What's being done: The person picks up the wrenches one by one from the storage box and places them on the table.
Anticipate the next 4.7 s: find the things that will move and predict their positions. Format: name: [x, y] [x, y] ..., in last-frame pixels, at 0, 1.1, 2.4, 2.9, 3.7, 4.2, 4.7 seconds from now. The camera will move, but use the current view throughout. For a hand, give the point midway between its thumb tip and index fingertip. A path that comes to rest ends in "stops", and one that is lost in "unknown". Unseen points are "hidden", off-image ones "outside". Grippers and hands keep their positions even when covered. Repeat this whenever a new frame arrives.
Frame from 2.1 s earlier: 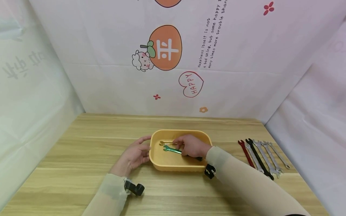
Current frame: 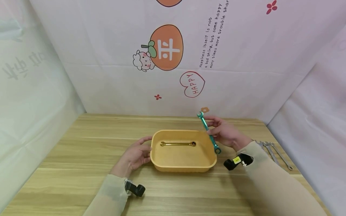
green combination wrench: [209, 132] [240, 150] [241, 160] [243, 161] stops
right hand: [208, 125] [239, 141] [242, 152] [245, 153] [249, 152] [250, 129] [218, 116]

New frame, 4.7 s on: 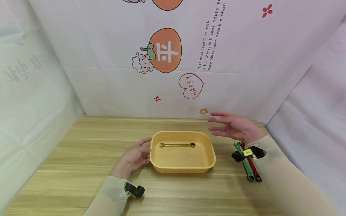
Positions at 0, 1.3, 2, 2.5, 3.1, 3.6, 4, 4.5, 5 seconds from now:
gold combination wrench: [178, 145] [178, 145] [176, 149] [177, 150] [176, 151] [176, 151] [176, 149] [177, 147] [183, 141]
right hand: [217, 117] [178, 140] [177, 146] [175, 148] [175, 150] [174, 149] [175, 149] [175, 148] [181, 136]

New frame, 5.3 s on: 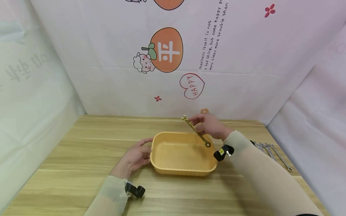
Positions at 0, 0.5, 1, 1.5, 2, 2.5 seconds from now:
gold combination wrench: [196, 131] [221, 128] [231, 143] [232, 157] [235, 159] [237, 162]
right hand: [195, 126] [222, 122] [233, 135] [232, 148] [237, 150] [240, 151]

